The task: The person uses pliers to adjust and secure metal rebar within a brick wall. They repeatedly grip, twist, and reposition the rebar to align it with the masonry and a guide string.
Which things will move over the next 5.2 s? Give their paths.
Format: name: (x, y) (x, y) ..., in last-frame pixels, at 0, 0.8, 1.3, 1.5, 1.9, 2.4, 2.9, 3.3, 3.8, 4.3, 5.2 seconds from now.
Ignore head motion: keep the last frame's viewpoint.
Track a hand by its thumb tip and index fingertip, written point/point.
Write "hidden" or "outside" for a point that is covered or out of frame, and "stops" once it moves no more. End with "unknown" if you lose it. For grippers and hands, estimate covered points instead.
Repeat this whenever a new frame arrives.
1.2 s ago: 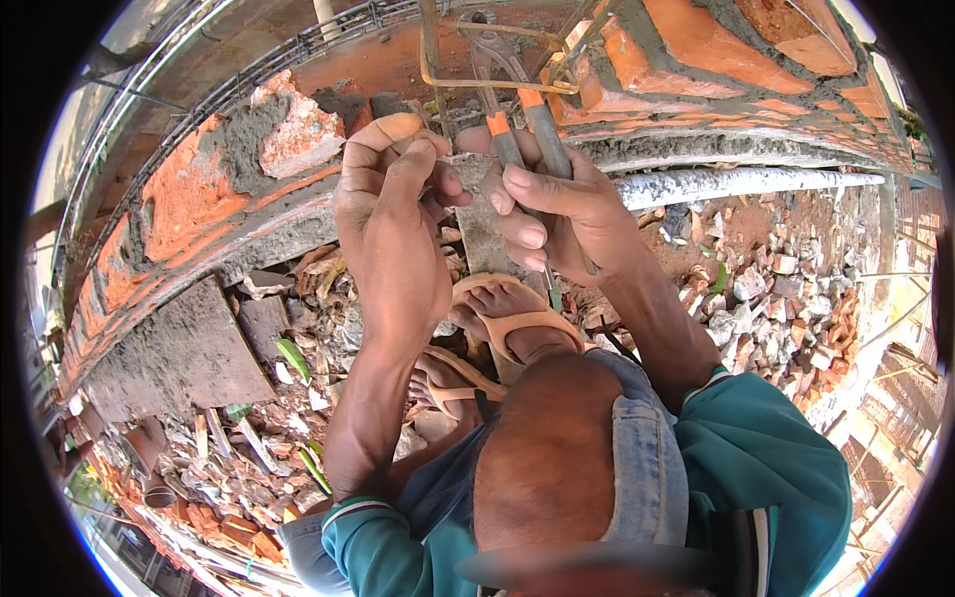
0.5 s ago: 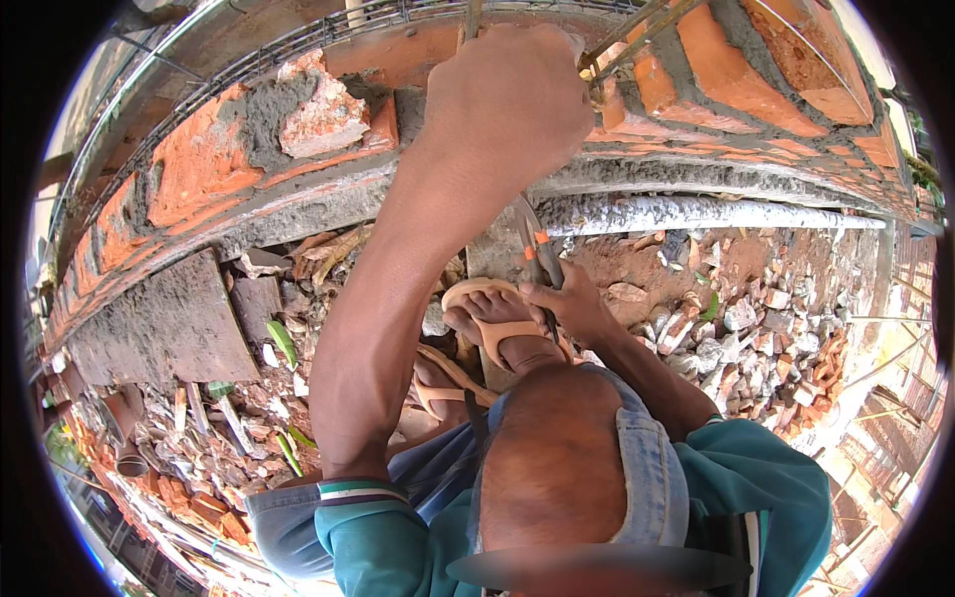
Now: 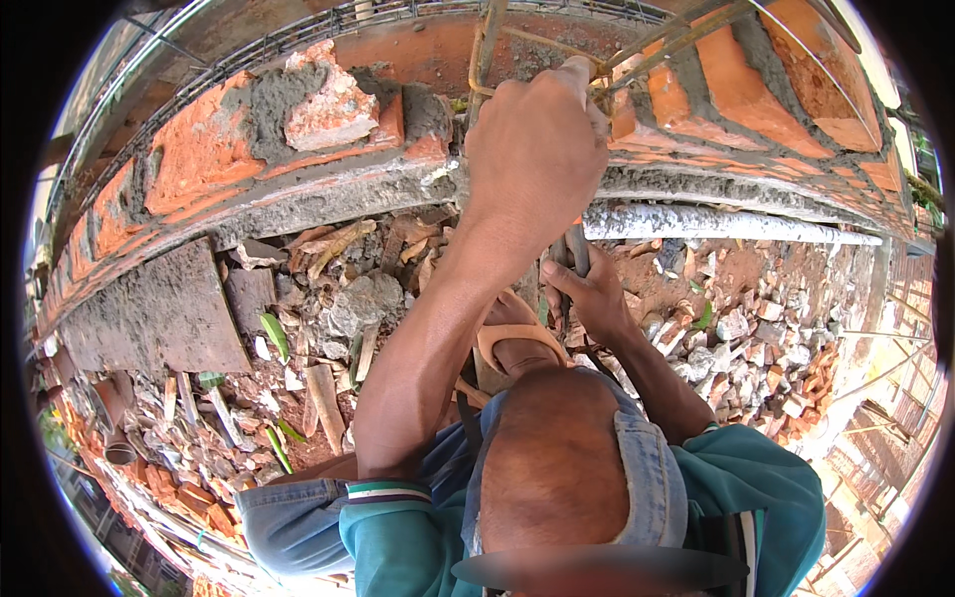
pliers with orange and grey handles: (576, 239) (548, 239) (499, 273) (482, 270) (497, 270) (542, 278) (476, 302) (490, 288) stops
left hand: (572, 108)/(576, 85) (598, 110)/(602, 109) (567, 70)/(565, 55) (560, 77)/(547, 70) (595, 82)/(594, 60) unknown
right hand: (544, 267)/(539, 242) (524, 283)/(524, 267) (481, 312)/(473, 297) (469, 317)/(466, 307) (482, 305)/(477, 294) (524, 308)/(515, 259) (477, 316)/(462, 296) (483, 324)/(472, 293) (478, 327)/(466, 288) (482, 322)/(467, 293) (482, 322)/(470, 302)

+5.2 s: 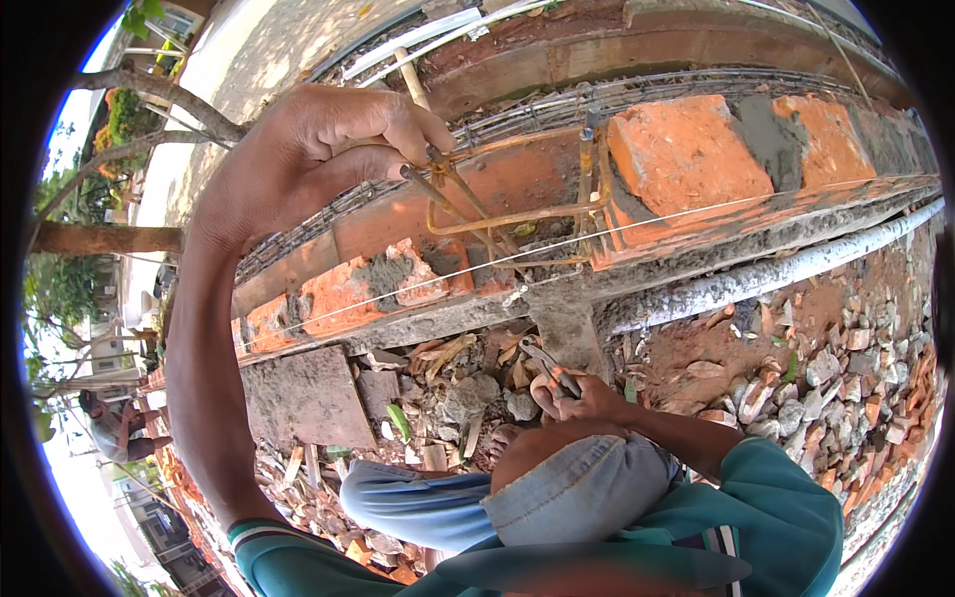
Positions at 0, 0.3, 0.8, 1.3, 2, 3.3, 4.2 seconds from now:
pliers with orange and grey handles: (555, 373) (555, 368) (556, 368) (556, 361) (566, 344) (550, 343) (579, 330)
left hand: (405, 165)/(411, 156) (401, 157)/(433, 124) (381, 98)/(458, 140) (383, 159)/(398, 153) (438, 193)/(431, 161) (417, 177)/(444, 171) (468, 226)/(485, 221)
right hand: (561, 403)/(552, 387) (563, 399)/(549, 380) (565, 397)/(552, 378) (555, 386)/(546, 366) (572, 365)/(567, 321) (460, 213)/(445, 167) (586, 355)/(592, 324)

